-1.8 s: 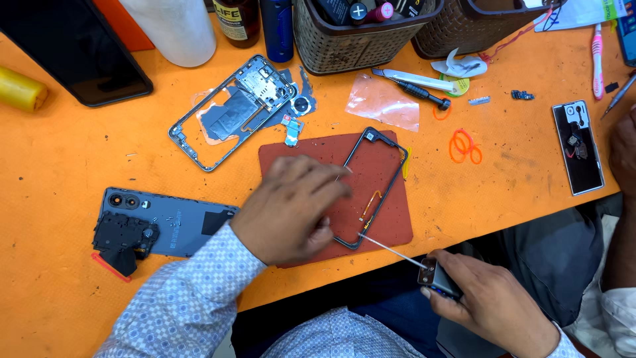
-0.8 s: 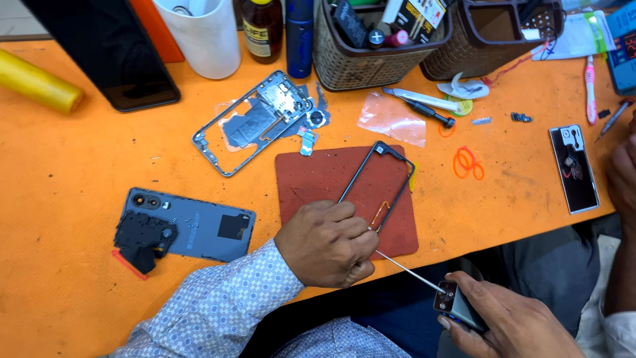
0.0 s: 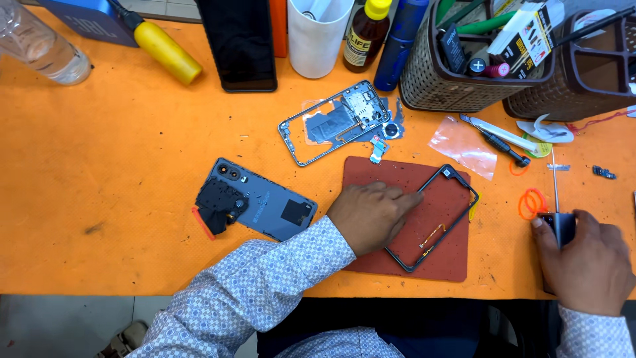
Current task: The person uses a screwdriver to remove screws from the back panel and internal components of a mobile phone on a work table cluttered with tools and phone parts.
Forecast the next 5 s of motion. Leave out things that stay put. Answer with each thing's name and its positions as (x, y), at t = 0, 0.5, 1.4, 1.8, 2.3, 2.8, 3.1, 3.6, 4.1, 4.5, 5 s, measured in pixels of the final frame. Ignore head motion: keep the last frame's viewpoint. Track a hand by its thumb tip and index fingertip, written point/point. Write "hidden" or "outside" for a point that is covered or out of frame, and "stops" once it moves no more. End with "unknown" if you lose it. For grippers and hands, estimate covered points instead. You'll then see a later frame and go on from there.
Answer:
grey electric screwdriver: (558, 242) (536, 248) stops
blue phone back panel: (261, 201) (261, 201) (260, 189) (255, 178) (233, 147) (229, 151) (218, 171) (223, 185) (264, 155) (263, 155) (267, 151)
black motherboard cover: (221, 204) (221, 204) (198, 175) (168, 145) (153, 142) stops
red rubber band: (203, 223) (203, 223) (203, 223) (203, 223) (203, 223) (203, 223) (203, 223) (203, 223) (203, 223) (203, 206) outside
left hand: (402, 219)/(412, 198) (325, 224)/(311, 198) (209, 196)/(177, 167) (182, 167)/(149, 141) (212, 213)/(189, 190) (204, 208)/(190, 191) (203, 203)/(209, 191) (220, 197)/(230, 197) (207, 226)/(183, 214) (216, 223)/(205, 225) (226, 208)/(209, 165)
right hand: (537, 225)/(579, 226) (368, 285)/(376, 255) (281, 229)/(304, 184) (278, 214)/(302, 167) (261, 166)/(276, 145) (270, 177)/(264, 171) (263, 213)/(246, 206) (252, 229)/(258, 174) (269, 205)/(297, 158) (269, 205)/(294, 162) (274, 202)/(299, 161)

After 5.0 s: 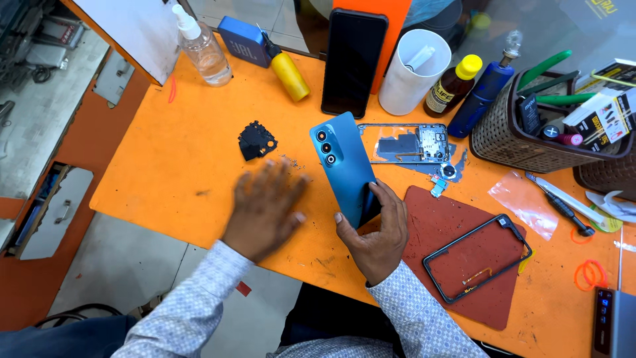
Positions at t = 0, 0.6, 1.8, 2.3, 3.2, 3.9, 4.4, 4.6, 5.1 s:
grey electric screwdriver: (614, 322) (614, 322) (614, 322) (614, 322) (614, 322) outside (499, 356) (505, 349) (502, 347)
blue phone back panel: (346, 171) (346, 174) (400, 268) (589, 258) (558, 301) (448, 274) (444, 284) stops
black phone frame: (477, 259) (477, 259) (499, 278) (480, 245) (338, 181) stops
left hand: (300, 211)/(296, 172) (294, 216)/(287, 176) (379, 286)/(417, 283) (576, 281)/(614, 277) (556, 266)/(622, 303) (459, 238)/(492, 271) (467, 242)/(502, 254) (472, 250)/(505, 254) (472, 250)/(502, 256)
right hand: (340, 216)/(372, 186) (340, 218)/(371, 188) (468, 321)/(484, 305) (431, 306)/(441, 292) (525, 302)/(559, 288) outside/(559, 349) (477, 350)/(492, 335) (482, 342)/(500, 337) (478, 341)/(503, 326)

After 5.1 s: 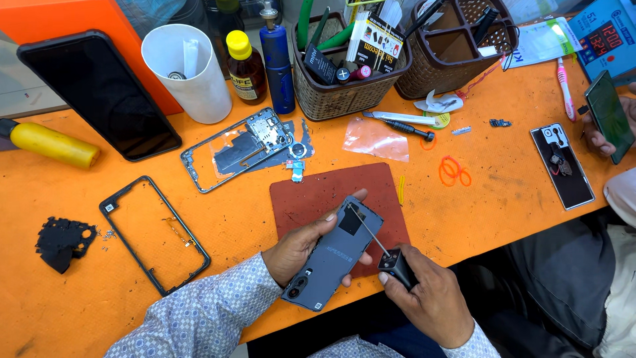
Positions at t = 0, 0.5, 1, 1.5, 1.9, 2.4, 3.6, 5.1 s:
grey electric screwdriver: (399, 270) (401, 268) (397, 271) (399, 270) (397, 270) (395, 272) (388, 282) (383, 290)
left hand: (331, 211)/(362, 196) (331, 213)/(353, 189) (330, 215)/(353, 193) (331, 213)/(356, 192) (331, 212)/(358, 193) (327, 207)/(358, 192) (320, 203)/(362, 199) (327, 209)/(364, 203)
right hand: (384, 277)/(396, 250) (385, 278)/(397, 248) (381, 279)/(397, 247) (384, 276)/(399, 254) (382, 279)/(394, 251) (379, 282)/(392, 252) (373, 293)/(390, 259) (370, 304)/(382, 264)

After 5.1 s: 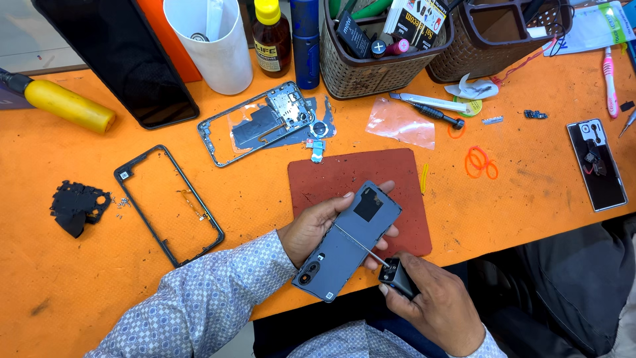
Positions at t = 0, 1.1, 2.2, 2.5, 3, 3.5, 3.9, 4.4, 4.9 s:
grey electric screwdriver: (399, 278) (394, 285) (394, 285) (394, 285) (392, 286) (389, 289) (388, 290) (386, 292) (385, 294)
left hand: (348, 192)/(387, 188) (345, 187)/(384, 184) (341, 184)/(383, 181) stops
right hand: (384, 291)/(400, 252) (376, 299)/(392, 261) (377, 298)/(390, 259) (377, 299)/(392, 262) (375, 302)/(388, 263) (376, 304)/(385, 264) (375, 305)/(382, 262) (378, 307)/(382, 267) (376, 311)/(378, 268)

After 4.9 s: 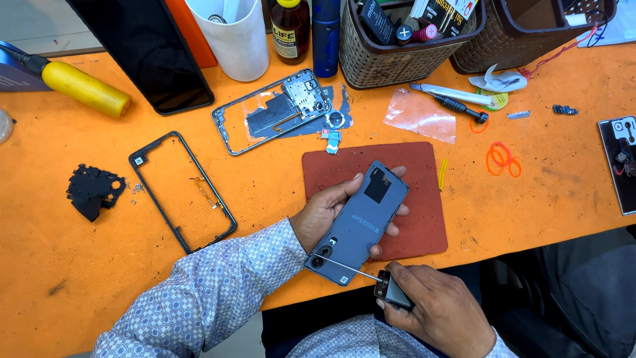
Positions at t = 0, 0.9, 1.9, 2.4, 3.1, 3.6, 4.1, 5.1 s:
grey electric screwdriver: (396, 290) (393, 296) (392, 297) (392, 297) (394, 299) (392, 297) (400, 301) (407, 303)
right hand: (387, 307)/(390, 264) (381, 309)/(385, 271) (381, 312)/(383, 271) (381, 313)/(384, 273) (383, 314)/(385, 273) (382, 312)/(383, 269) (391, 320)/(390, 274) (395, 322)/(397, 278)

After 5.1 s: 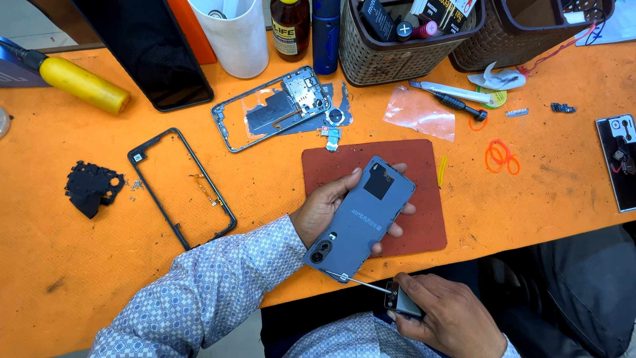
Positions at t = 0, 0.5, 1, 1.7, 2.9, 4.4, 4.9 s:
grey electric screwdriver: (406, 301) (409, 302) (413, 305) (417, 307) (424, 311) (455, 301) (440, 319)
blue phone back panel: (360, 220) (360, 219) (360, 218) (359, 217) (358, 217) (377, 225) (376, 230)
left hand: (355, 168)/(400, 171) (356, 168)/(401, 170) (357, 166)/(401, 169) (355, 166)/(401, 170) (353, 166)/(399, 168) (387, 209)/(389, 163) (353, 309)/(338, 295)
right hand: (394, 320)/(396, 276) (399, 322)/(400, 277) (400, 323)/(401, 279) (404, 325)/(405, 280) (409, 330)/(412, 284) (439, 312)/(452, 273) (428, 340)/(426, 285)

